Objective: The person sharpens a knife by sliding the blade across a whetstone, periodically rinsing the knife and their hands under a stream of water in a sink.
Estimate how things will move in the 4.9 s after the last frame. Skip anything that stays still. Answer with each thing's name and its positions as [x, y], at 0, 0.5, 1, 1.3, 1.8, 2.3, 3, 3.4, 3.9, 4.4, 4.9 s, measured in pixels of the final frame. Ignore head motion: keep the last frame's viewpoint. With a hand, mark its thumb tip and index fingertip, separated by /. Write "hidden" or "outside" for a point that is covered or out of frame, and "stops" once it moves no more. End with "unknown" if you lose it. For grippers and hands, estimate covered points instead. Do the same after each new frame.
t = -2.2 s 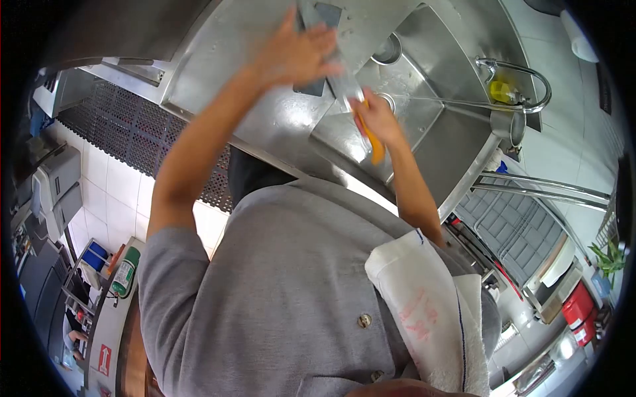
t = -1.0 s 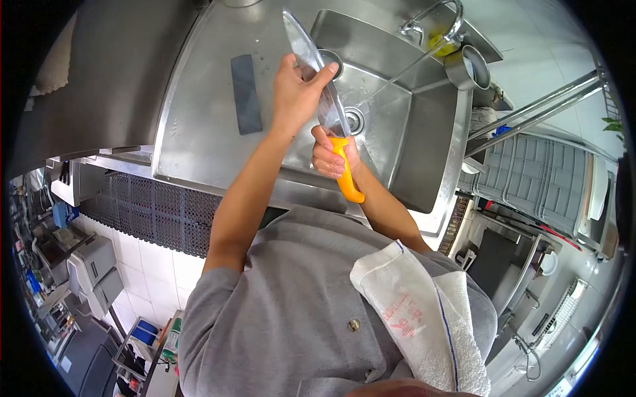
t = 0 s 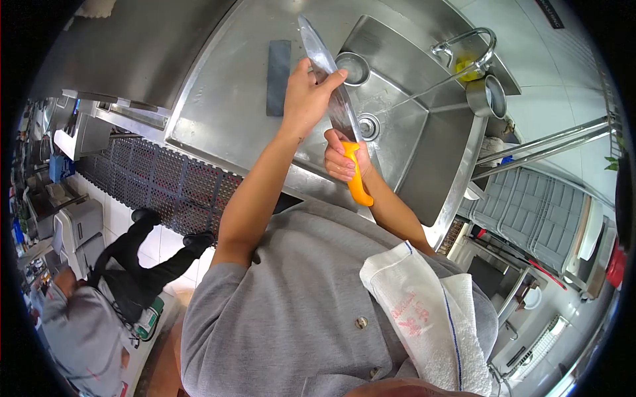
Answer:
chef's knife with yellow handle: [340, 107] [297, 79] [335, 157] [283, 88] [282, 91] [285, 92] [303, 132] [291, 113] [293, 129] [279, 114] [278, 103]
left hand: [343, 73]/[329, 68] [264, 82]/[256, 58] [303, 155]/[300, 125] [260, 88]/[252, 67] [263, 94]/[255, 73] [263, 95]/[255, 75] [276, 129]/[267, 109] [268, 113]/[260, 95] [266, 124]/[260, 106] [256, 113]/[249, 92] [262, 109]/[252, 88]
right hand: [354, 136]/[344, 150] [311, 103]/[307, 76] [343, 184]/[337, 159] [294, 121]/[288, 98] [296, 124]/[290, 101] [297, 126]/[290, 102] [314, 162]/[306, 137] [300, 147]/[294, 118] [300, 158]/[293, 132] [287, 143]/[280, 116] [288, 139]/[283, 112]

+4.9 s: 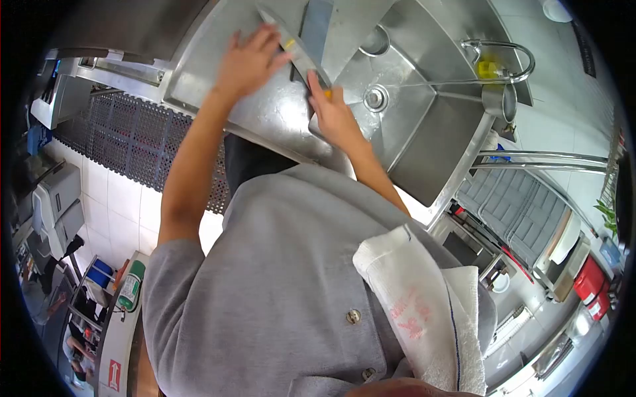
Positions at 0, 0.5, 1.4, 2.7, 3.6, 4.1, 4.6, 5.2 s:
chef's knife with yellow handle: [309, 68] [347, 141] [312, 80] [347, 129] [312, 66] [314, 89] [324, 57] [345, 88]
left hand: [291, 72]/[280, 46] [324, 134]/[324, 102] [291, 71]/[284, 49] [316, 126]/[317, 96] [287, 60]/[278, 40] [283, 82]/[280, 57] [324, 18]/outside [324, 81]/[325, 50]
right hand: [314, 109]/[314, 79] [347, 169]/[349, 142] [315, 111]/[315, 81] [347, 160]/[348, 134] [318, 110]/[317, 80] [319, 118]/[316, 89] [345, 61]/[341, 66] [350, 101]/[355, 109]

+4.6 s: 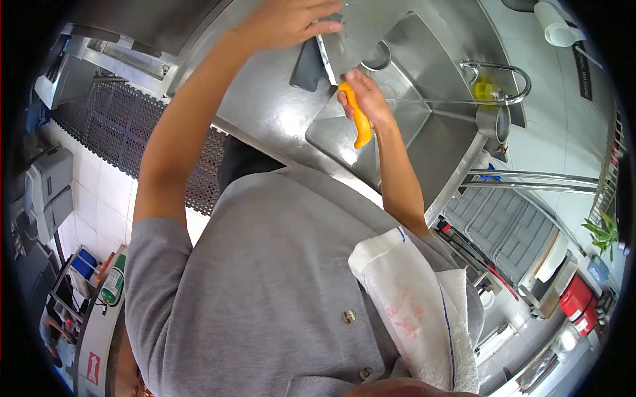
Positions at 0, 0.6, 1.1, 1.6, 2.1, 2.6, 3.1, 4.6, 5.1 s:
chef's knife with yellow handle: [328, 67] [344, 100] [345, 121] [368, 57] [432, 124] [438, 136] [444, 127] [459, 127] [452, 139]
left hand: [332, 30]/[336, 2] [325, 91]/[329, 61] [327, 123]/[329, 88] [348, 0]/outside [463, 111]/[435, 89] [469, 123]/[446, 107] [462, 110]/[447, 98] [462, 93]/[457, 92] [452, 98]/[445, 105]
right hand: [347, 73]/[342, 78] [348, 113]/[352, 121] [353, 133]/[359, 141] [368, 60]/[359, 74] [422, 141]/[409, 154] [429, 147]/[415, 165] [440, 142]/[428, 149] [452, 155]/[461, 146] [443, 167]/[453, 156]

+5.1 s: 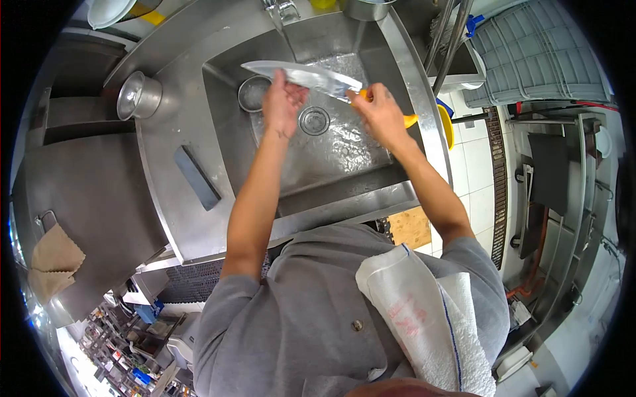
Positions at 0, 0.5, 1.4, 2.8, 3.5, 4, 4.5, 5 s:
chef's knife with yellow handle: [330, 83] [289, 103] [301, 94] [323, 74] [335, 75] [326, 79] [323, 80] [320, 76]
left hand: [273, 71]/[288, 75] [268, 82]/[250, 89] [262, 74]/[267, 73] [285, 40]/[279, 48] [287, 38]/[288, 44] [268, 61]/[301, 53] [266, 66]/[299, 58] [273, 57]/[300, 51]
right hand: [364, 109]/[348, 94] [328, 125]/[305, 117] [337, 120]/[315, 107] [355, 106]/[333, 84] [362, 107]/[345, 86] [353, 112]/[334, 90] [344, 107]/[328, 89] [340, 108]/[329, 87]

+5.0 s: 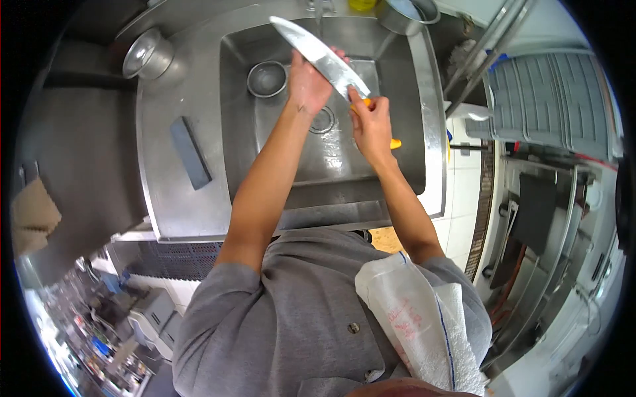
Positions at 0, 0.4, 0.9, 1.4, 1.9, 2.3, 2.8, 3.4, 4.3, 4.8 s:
chef's knife with yellow handle: [343, 76] [368, 77] [438, 121] [434, 112] [434, 112] [434, 112] [434, 112] [434, 112] [387, 135] [252, 170]
gray rectangular whetstone: [190, 153] [190, 153] [191, 147] [286, 77] [323, 77] [324, 63] [328, 41] [208, 136] [195, 160] [194, 153]
left hand: [301, 46]/[330, 47] [306, 36]/[311, 37] [198, 142]/[178, 152] [305, 63]/[285, 58] [337, 28]/[323, 19] [320, 26]/[311, 18] [332, 71]/[319, 58] [226, 155]/[209, 150] [206, 182]/[186, 181] [230, 173]/[213, 153]
right hand: [355, 113]/[350, 90] [366, 114]/[373, 92] [429, 148]/[437, 133] [354, 80]/[355, 70] [333, 47]/[317, 51] [328, 40]/[313, 43] [337, 31]/[321, 39] [371, 111]/[374, 100] [397, 155]/[398, 146] [266, 172]/[276, 172]

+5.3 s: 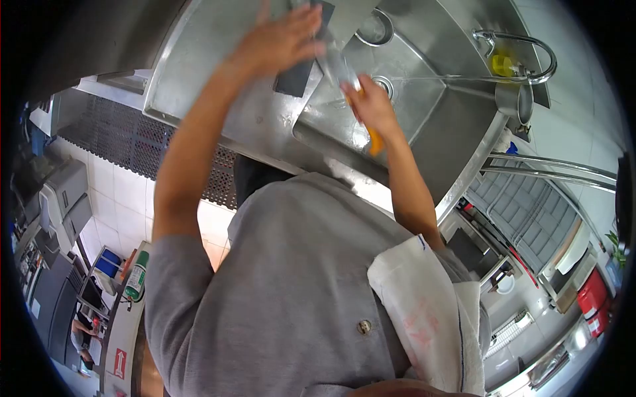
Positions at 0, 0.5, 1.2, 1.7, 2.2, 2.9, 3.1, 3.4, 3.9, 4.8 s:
chef's knife with yellow handle: [340, 71] [338, 85] [329, 61] [327, 61] [324, 69] [326, 50] [324, 29] [323, 42] [324, 35] [322, 77]
left hand: [316, 57]/[317, 26] [313, 68]/[313, 32] [314, 38]/[309, 14] [309, 35]/[306, 8] [308, 42]/[307, 14] [310, 33]/[305, 2] [312, 7]/outside [308, 26]/outside [312, 19]/outside [311, 65]/[301, 28]
right hand: [345, 94]/[355, 100] [341, 102]/[351, 106] [328, 76]/[339, 79] [325, 79]/[339, 81] [325, 83]/[338, 82] [324, 68]/[340, 70] [321, 51]/[336, 52] [322, 61]/[336, 57] [321, 54]/[336, 54] [324, 91]/[336, 87]

